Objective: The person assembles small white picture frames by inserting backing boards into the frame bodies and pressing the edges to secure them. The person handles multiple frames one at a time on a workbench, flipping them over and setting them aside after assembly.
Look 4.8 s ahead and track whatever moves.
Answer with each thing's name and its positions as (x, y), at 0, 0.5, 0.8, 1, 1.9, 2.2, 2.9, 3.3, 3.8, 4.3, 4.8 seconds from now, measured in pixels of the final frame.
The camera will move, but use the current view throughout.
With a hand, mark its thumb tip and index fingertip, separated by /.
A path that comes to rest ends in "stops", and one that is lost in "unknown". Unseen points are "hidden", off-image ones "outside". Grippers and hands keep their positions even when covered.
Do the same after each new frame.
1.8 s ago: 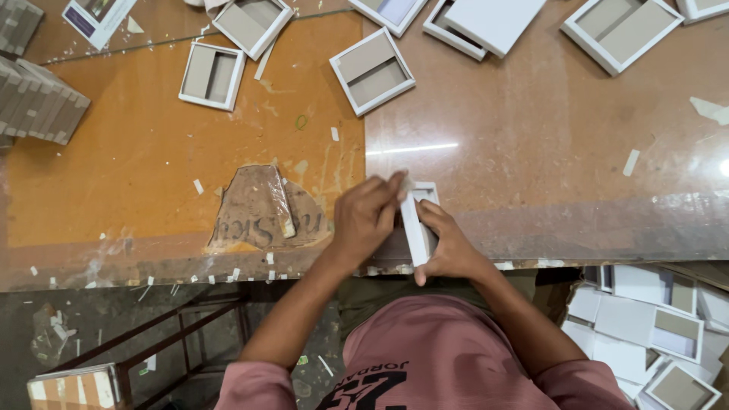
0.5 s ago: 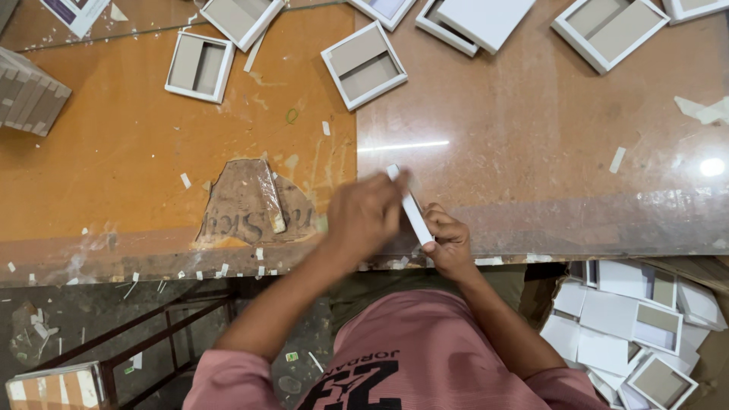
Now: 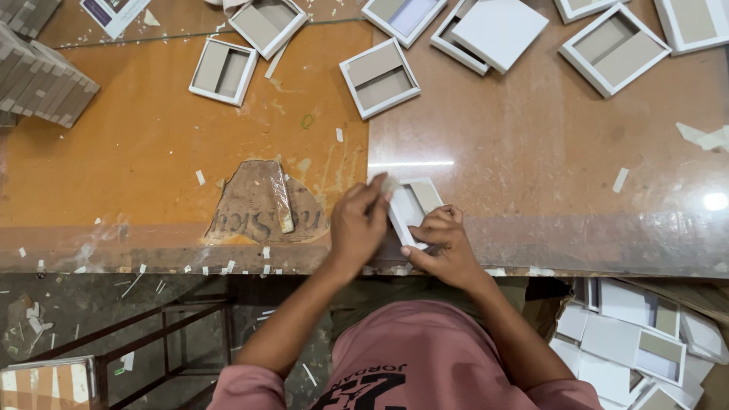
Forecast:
white frame with grey and white insert: (415, 212) (439, 211) (454, 216) (458, 218) (464, 210) (460, 192) (453, 206) (429, 207) (422, 189) stops
flat pressing stick: (385, 191) (412, 209) (423, 229) (441, 236) (426, 303) (410, 219) (404, 237) (406, 176) (423, 172) (440, 152) (435, 194)
left hand: (386, 194)/(384, 173) (426, 202)/(429, 189) (435, 205)/(446, 195) (452, 213)/(461, 202) (453, 295)/(471, 294) (413, 223)/(424, 207) (409, 242)/(422, 233) (408, 175)/(412, 163) (457, 163)/(462, 157) (444, 157)/(446, 145) (444, 194)/(452, 186)
right hand: (409, 253)/(411, 235) (431, 252)/(421, 230) (447, 247)/(449, 204) (454, 256)/(461, 213) (529, 221)/(485, 215) (437, 229)/(445, 212) (433, 243)/(447, 233) (419, 243)/(450, 206) (433, 228)/(461, 195) (440, 223)/(451, 207) (445, 224)/(453, 209)

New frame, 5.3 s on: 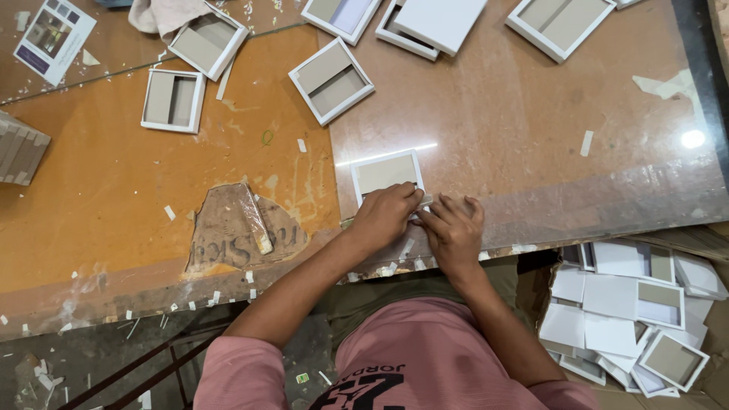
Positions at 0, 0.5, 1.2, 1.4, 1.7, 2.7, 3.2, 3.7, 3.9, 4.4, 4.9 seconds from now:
white frame with grey and white insert: (388, 187) (409, 178) (423, 197) (425, 210) (421, 212) (407, 209) (399, 209) (592, 241) (660, 272) hidden hidden
white frame with grey insert: (330, 81) (330, 81) (330, 81) (330, 81) (330, 81) (330, 81) (330, 81) (330, 81) (330, 81) (312, 77) (391, 191)
flat pressing stick: (387, 211) (381, 224) (328, 228) (368, 193) (377, 187) (394, 203) (354, 249) (324, 253) (325, 250) (320, 252) (307, 264)
left hand: (413, 209)/(418, 198) (385, 229)/(394, 212) (334, 235)/(331, 218) (371, 203)/(376, 184) (416, 177)/(423, 164) (437, 196)/(438, 186) (387, 263)/(397, 252) (355, 251)/(358, 238) (356, 249)/(360, 234) (352, 243)/(353, 230) (330, 239)/(328, 232)
right hand: (419, 221)/(421, 210) (420, 221)/(419, 202) (478, 183)/(456, 182) (445, 223)/(486, 175) (405, 252)/(463, 188) (403, 256)/(459, 202) (401, 257)/(442, 206) (569, 273)/(648, 261) (609, 271)/(706, 276) (300, 153)/(303, 95) (385, 218)/(384, 209)

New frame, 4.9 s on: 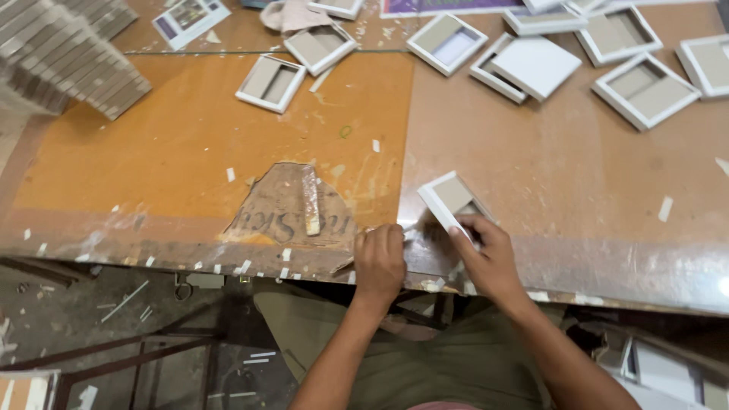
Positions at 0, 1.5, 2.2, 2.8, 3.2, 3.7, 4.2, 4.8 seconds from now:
white frame with grey insert: (458, 212) (428, 238) (437, 238) (452, 260) (451, 262) (447, 272) (457, 243) (470, 231)
flat pressing stick: (370, 253) hidden hidden (422, 229) (415, 305) (411, 232) (423, 199) (382, 213)
left hand: (399, 234)/(399, 227) (418, 229)/(426, 205) (401, 203)/(396, 213) (431, 231)/(438, 210) (458, 300)/(471, 280) (419, 232)/(419, 215) (435, 200)/(435, 187) (423, 209)/(428, 197)
right hand: (453, 230)/(450, 225) (452, 264)/(435, 243) (448, 277)/(438, 245) (445, 308)/(438, 241) (467, 325)/(436, 249) (451, 318)/(433, 280) (449, 280)/(451, 267) (435, 274)/(445, 264)

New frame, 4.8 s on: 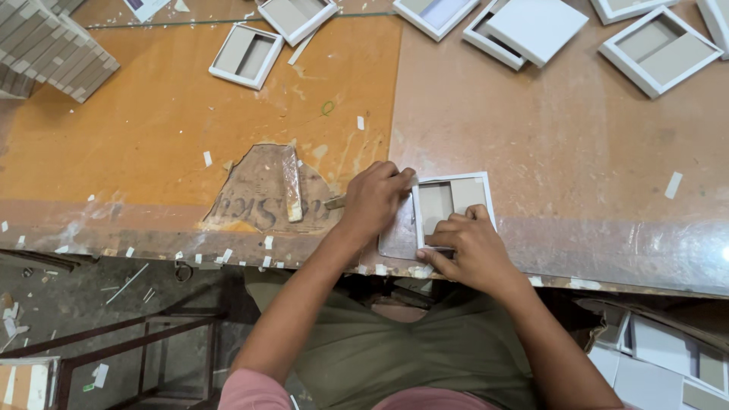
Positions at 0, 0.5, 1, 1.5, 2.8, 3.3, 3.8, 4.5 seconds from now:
white frame with grey insert: (453, 211) (452, 215) (452, 220) (471, 218) (450, 220) (449, 233) (448, 240) (434, 255)
flat pressing stick: (364, 194) (365, 209) (360, 279) (389, 225) (378, 269) (347, 254) (375, 235) (350, 259)
left hand: (407, 188)/(413, 175) (401, 202)/(417, 188) (386, 264)/(401, 247) (404, 211)/(410, 193) (416, 254)/(431, 237) (376, 240)/(382, 219) (405, 228)/(416, 210) (381, 238)/(379, 220)
right hand: (420, 256)/(431, 246) (421, 259)/(428, 250) (431, 284)/(440, 261) (440, 270)/(449, 233) (439, 283)/(441, 252) (466, 289)/(461, 279) (451, 294)/(456, 262) (454, 271)/(442, 247)

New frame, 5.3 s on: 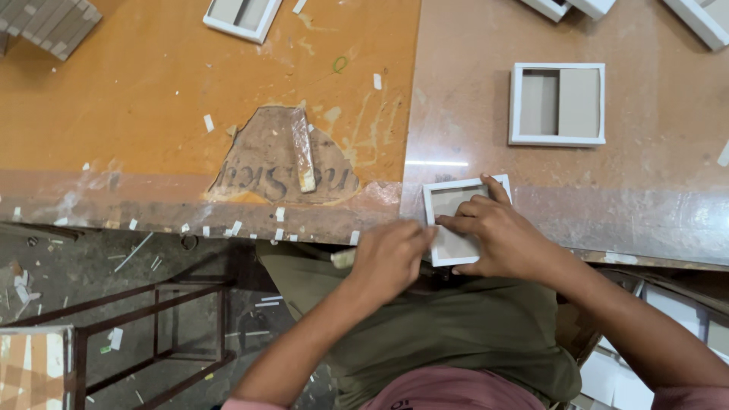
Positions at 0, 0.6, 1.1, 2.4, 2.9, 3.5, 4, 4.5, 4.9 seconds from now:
white frame with grey insert: (468, 220) (458, 217) hidden (638, 325) stops
white frame with grey insert: (557, 104) (557, 104) (557, 104) (499, 187) (496, 203) (523, 202) (537, 182) (520, 189) (506, 155)
flat pressing stick: (382, 248) (388, 288) (427, 306) (409, 166) (404, 205) (435, 148) (406, 196) (423, 145) (411, 168)
left hand: (418, 242)/(433, 228) (423, 287)/(436, 268) (452, 298)/(464, 279) (453, 152)/(464, 140) (437, 195)/(451, 177) (481, 148)/(491, 144) (424, 190)/(437, 171) (463, 166)/(477, 164) (424, 168)/(446, 148)
right hand: (458, 271)/(436, 218) (458, 267)/(443, 223) (608, 317)/(637, 289) (451, 229)/(482, 222) (470, 275)/(491, 244) (469, 237)/(493, 211) (521, 245)/(513, 189) (466, 236)/(481, 181) (475, 243)/(478, 195)

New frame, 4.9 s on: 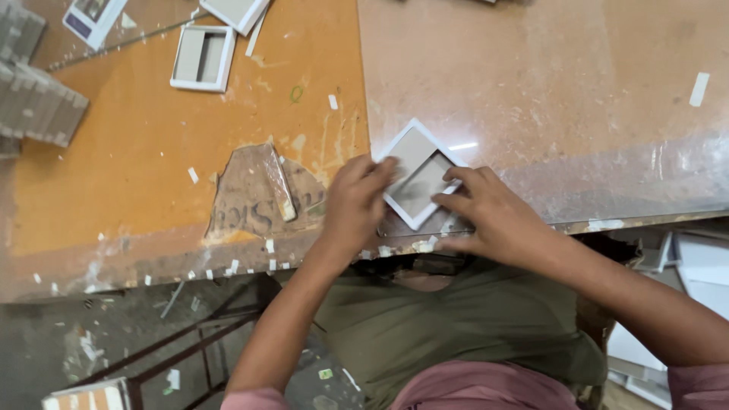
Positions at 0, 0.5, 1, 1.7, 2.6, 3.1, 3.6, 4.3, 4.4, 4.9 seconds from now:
white frame with grey insert: (417, 173) (423, 179) (430, 175) (409, 200) (417, 186) (414, 215) (446, 199) (479, 208) (482, 209) (478, 196)
flat pressing stick: (367, 188) (414, 163) (397, 221) hidden (368, 225) (330, 133) (260, 160) (404, 35) (463, 87) outside
glue-stained flat stick: (279, 184) (279, 184) (279, 184) (279, 184) (279, 184) (279, 184) (257, 136) outside (478, 35) hidden
left hand: (381, 186)/(396, 164) (449, 166)/(462, 149) (422, 236)/(437, 218) (402, 231)/(409, 204) (402, 200)/(409, 187) (345, 138)/(344, 148) (290, 171)/(281, 180) (406, 9)/(401, 1) (464, 90)/(461, 58) outside
right hand: (446, 248)/(442, 201) (429, 240)/(490, 144) (432, 224)/(457, 171) (448, 233)/(420, 207) (453, 213)/(419, 216) (452, 240)/(420, 208) (472, 247)/(453, 201) (503, 265)/(485, 206) (504, 266)/(481, 206) (500, 251)/(482, 195)

